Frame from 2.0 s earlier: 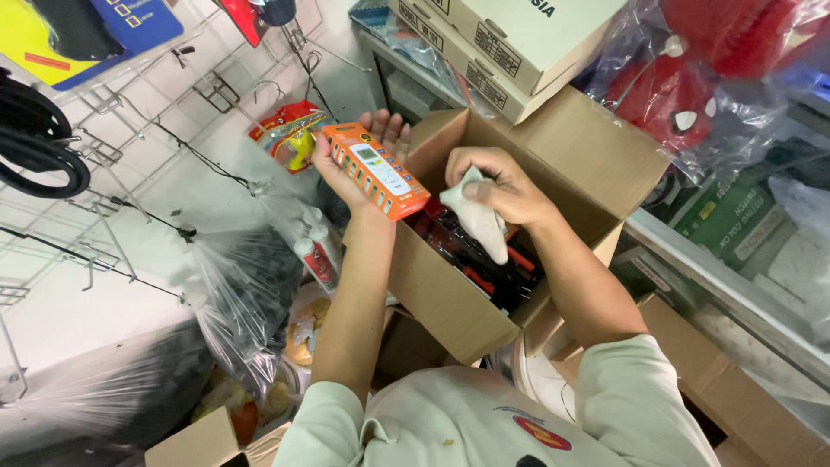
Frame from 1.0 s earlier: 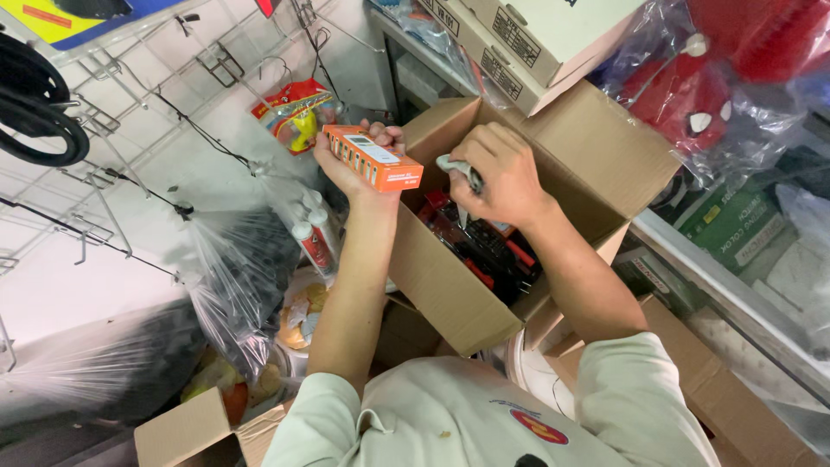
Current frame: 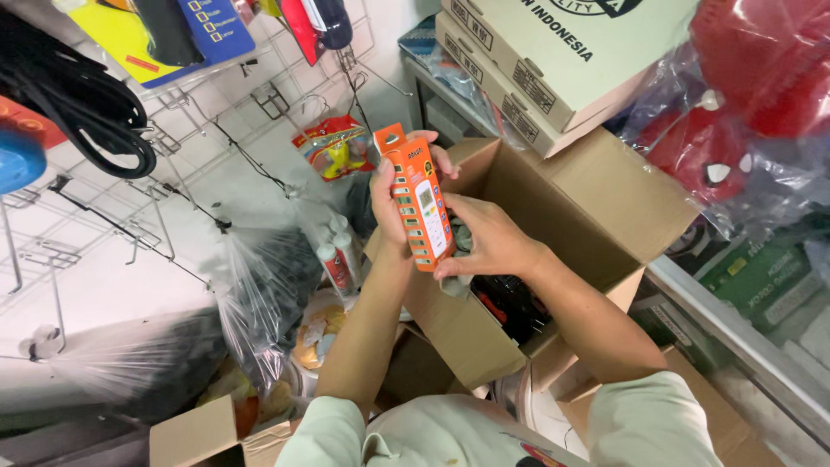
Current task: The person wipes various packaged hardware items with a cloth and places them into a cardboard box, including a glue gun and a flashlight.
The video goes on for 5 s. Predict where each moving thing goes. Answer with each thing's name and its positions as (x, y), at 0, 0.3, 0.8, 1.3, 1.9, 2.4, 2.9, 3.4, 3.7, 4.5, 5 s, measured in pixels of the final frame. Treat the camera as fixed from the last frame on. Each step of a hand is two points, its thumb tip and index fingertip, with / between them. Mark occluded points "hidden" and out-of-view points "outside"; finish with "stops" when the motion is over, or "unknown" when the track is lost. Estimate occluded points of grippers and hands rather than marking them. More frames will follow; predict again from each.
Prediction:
orange remote control box: (418, 201) (429, 179) (374, 216) (286, 227) (248, 277) (260, 303) (193, 353) outside outside outside outside
pale green cloth: (456, 259) (465, 259) (460, 246) (335, 287) (279, 360) (295, 376) (244, 420) outside outside (79, 441) (193, 398)
left hand: (380, 159)/(432, 136) (408, 200)/(431, 176) (378, 260)/(372, 231) (295, 273)/(293, 240) (254, 318)/(226, 279) (274, 356)/(238, 327) (214, 401)/(165, 385) (8, 466)/outside outside outside (198, 394)/(207, 352)
right hand: (436, 281)/(433, 199) (434, 263)/(450, 179) (441, 223)/(447, 192) (317, 293)/(298, 218) (273, 325)/(270, 265) (280, 348)/(280, 293) (224, 396)/(209, 342) (25, 458)/outside outside (51, 402)/(28, 367) (193, 427)/(186, 390)

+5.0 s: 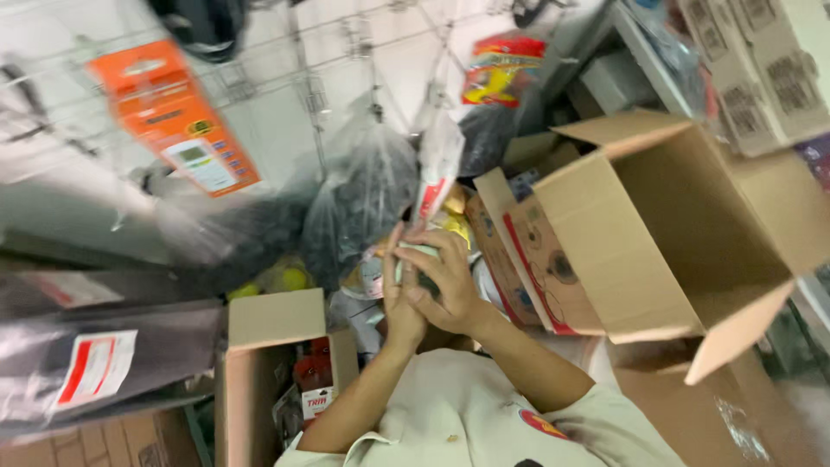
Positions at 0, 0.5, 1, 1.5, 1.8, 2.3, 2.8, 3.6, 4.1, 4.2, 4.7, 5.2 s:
orange remote control box: (630, 217) (630, 217) (630, 217) (630, 217) (630, 217) (645, 211) (745, 153) (718, 168) (723, 170) stops
pale green cloth: (418, 259) (774, 252) hidden hidden hidden hidden (763, 215) (797, 162) (793, 157) (793, 157) (789, 153) (829, 162)
left hand: (413, 259)/(404, 224) (679, 279)/(684, 232) (708, 175)/(719, 147) (698, 187)/(701, 153) (695, 187)/(698, 155) (699, 180)/(696, 154) (781, 174)/(728, 109) (717, 194)/(737, 142) (710, 195)/(750, 130) (710, 195)/(753, 132) (711, 188)/(758, 132) (717, 189)/(733, 155)
right hand: (414, 287)/(410, 251) (749, 259)/(762, 243) (729, 214)/(721, 190) (650, 243)/(653, 236) (635, 244)/(640, 240) (650, 244)/(659, 236) (740, 218)/(765, 189) (769, 169)/(800, 149) (767, 163)/(781, 148) (770, 166)/(783, 154) (790, 154)/(801, 146) (821, 154)/outside

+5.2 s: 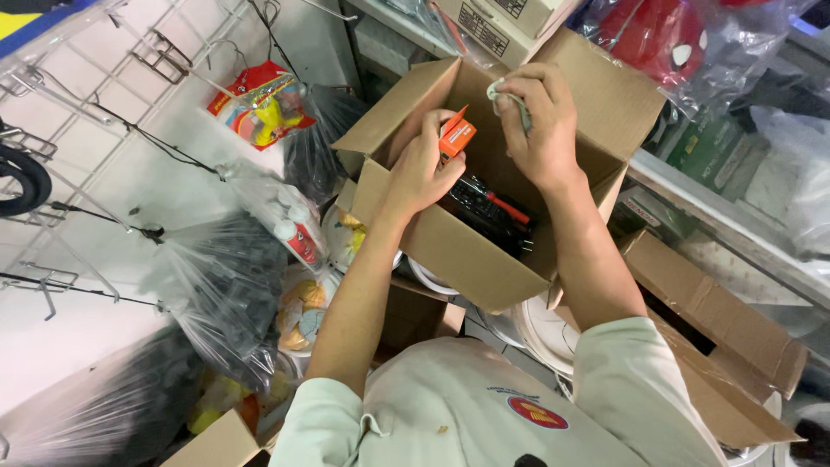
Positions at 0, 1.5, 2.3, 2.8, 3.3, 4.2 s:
orange remote control box: (454, 136) (453, 137) (439, 141) (390, 110) (429, 119) (426, 158)
pale green cloth: (508, 101) (485, 133) (491, 123) (467, 156) (446, 121) (479, 180)
left hand: (459, 156)/(452, 116) (461, 148)/(455, 119) (443, 124)/(432, 102) (348, 75)/(352, 61) (422, 107)/(417, 89) (357, 93)/(384, 94)
right hand: (500, 94)/(501, 82) (472, 130)/(472, 120) (493, 105)/(498, 95) (454, 162)/(454, 150) (445, 146)/(446, 132) (453, 175)/(445, 143)

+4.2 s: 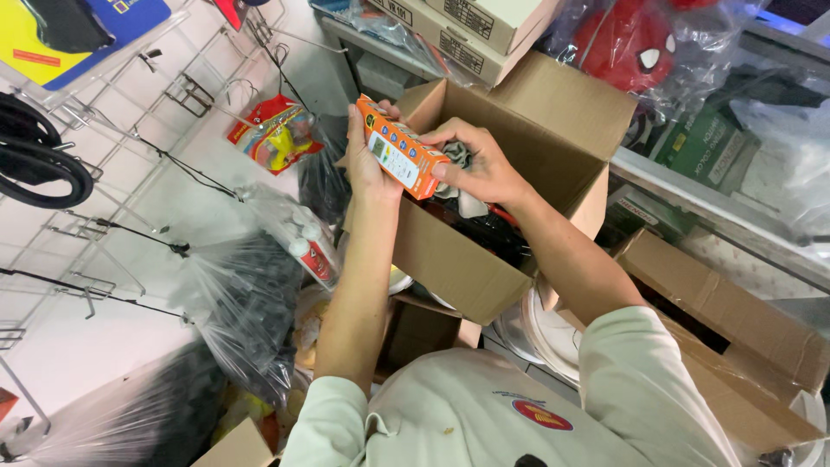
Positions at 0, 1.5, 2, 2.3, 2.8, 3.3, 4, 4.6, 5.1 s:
orange remote control box: (401, 150) (374, 132) (397, 141) (405, 148) (385, 139) (428, 155) (408, 139) (420, 110) (414, 116)
pale green cloth: (459, 175) (441, 176) (454, 195) (487, 129) (451, 171) (425, 120) (449, 155) (465, 183) (457, 168)
left hand: (349, 109)/(373, 108) (342, 102)/(324, 76) (361, 113)/(394, 95) (389, 124)/(410, 122) (363, 119)/(366, 108) (398, 128)/(415, 110) (368, 119)/(387, 99) (433, 151)/(428, 119) (426, 158)/(409, 122)
right hand: (434, 172)/(426, 145) (430, 172)/(424, 156) (420, 191)/(407, 150) (477, 106)/(488, 89) (456, 149)/(446, 130) (425, 154)/(419, 128) (426, 158)/(439, 114) (450, 138)/(442, 121) (436, 145)/(440, 92)

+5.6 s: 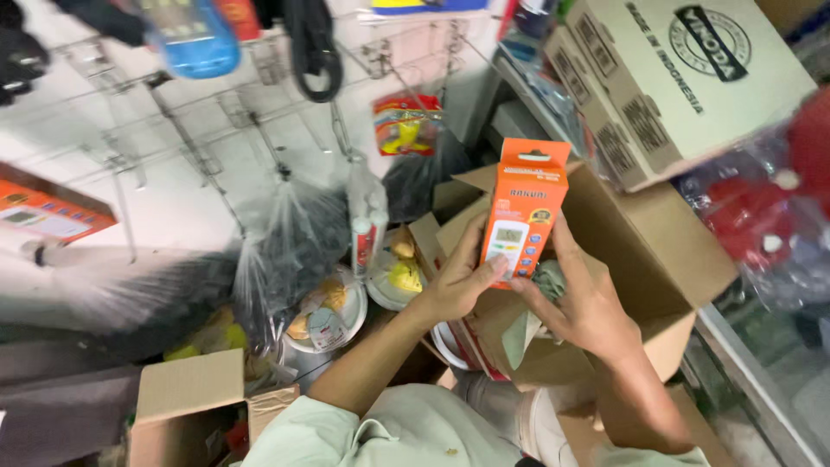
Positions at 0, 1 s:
orange remote control box: (523, 215) (1, 284)
pale green cloth: (537, 305) (124, 347)
left hand: (502, 258)/(500, 206) (24, 340)/outside
right hand: (513, 283)/(555, 203) (97, 328)/(43, 247)

